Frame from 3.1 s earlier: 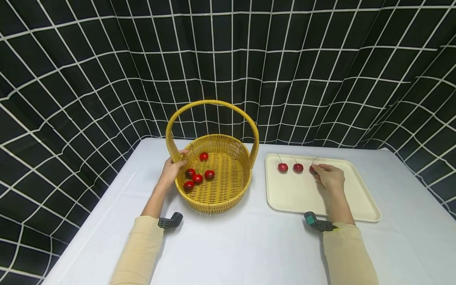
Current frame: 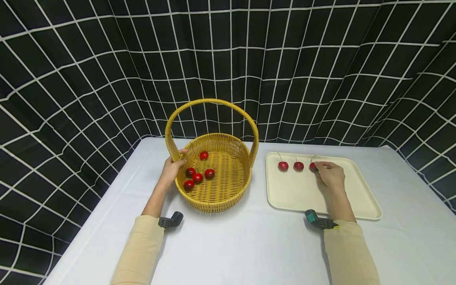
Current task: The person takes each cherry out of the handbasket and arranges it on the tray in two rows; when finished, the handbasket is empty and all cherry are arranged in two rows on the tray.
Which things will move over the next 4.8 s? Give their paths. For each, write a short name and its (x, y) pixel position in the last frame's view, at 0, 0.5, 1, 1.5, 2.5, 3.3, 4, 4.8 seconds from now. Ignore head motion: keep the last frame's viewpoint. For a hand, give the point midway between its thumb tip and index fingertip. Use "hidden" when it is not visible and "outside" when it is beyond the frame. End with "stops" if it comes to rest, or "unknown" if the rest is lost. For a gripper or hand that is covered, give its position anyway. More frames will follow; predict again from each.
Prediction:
right hand: (323, 164) (324, 164) (332, 159) (336, 142) (322, 133) (288, 143) (249, 150) (229, 153)

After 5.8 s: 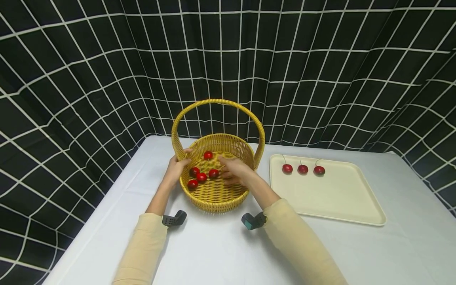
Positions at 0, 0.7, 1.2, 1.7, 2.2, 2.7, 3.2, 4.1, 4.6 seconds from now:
red cherry: (214, 174) (213, 175) (212, 178) (212, 179) (214, 179) (217, 173) (217, 169) (257, 170) (285, 164)
right hand: (224, 161) (220, 162) (220, 168) (217, 175) (217, 178) (219, 174) (220, 169) (261, 170) (288, 163)

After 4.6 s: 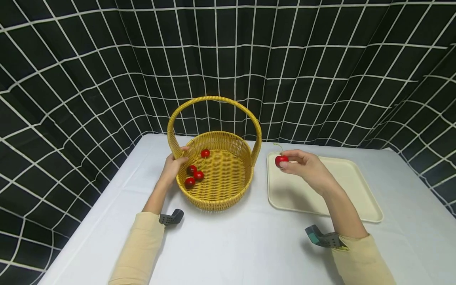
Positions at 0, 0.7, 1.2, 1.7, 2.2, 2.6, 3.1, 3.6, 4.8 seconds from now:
red cherry: (281, 162) (313, 153) (330, 156) (336, 165) (334, 171) stops
right hand: (285, 160) (318, 151) (336, 154) (340, 162) (338, 169) (339, 169) (338, 169) (339, 167) (346, 168)

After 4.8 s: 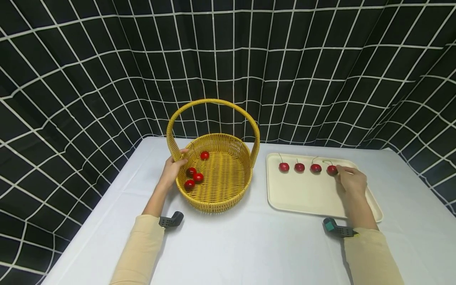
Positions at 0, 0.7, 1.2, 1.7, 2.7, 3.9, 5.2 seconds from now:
right hand: (345, 168) (358, 154) (350, 147) (347, 144) (325, 140) (263, 154) (214, 165)

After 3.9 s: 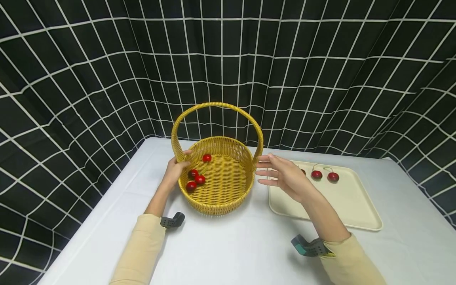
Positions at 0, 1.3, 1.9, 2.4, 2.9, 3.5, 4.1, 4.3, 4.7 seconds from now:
right hand: (267, 158) (217, 167) (206, 174) (198, 175) (197, 176) (195, 184) (194, 192) (194, 193) (197, 190)

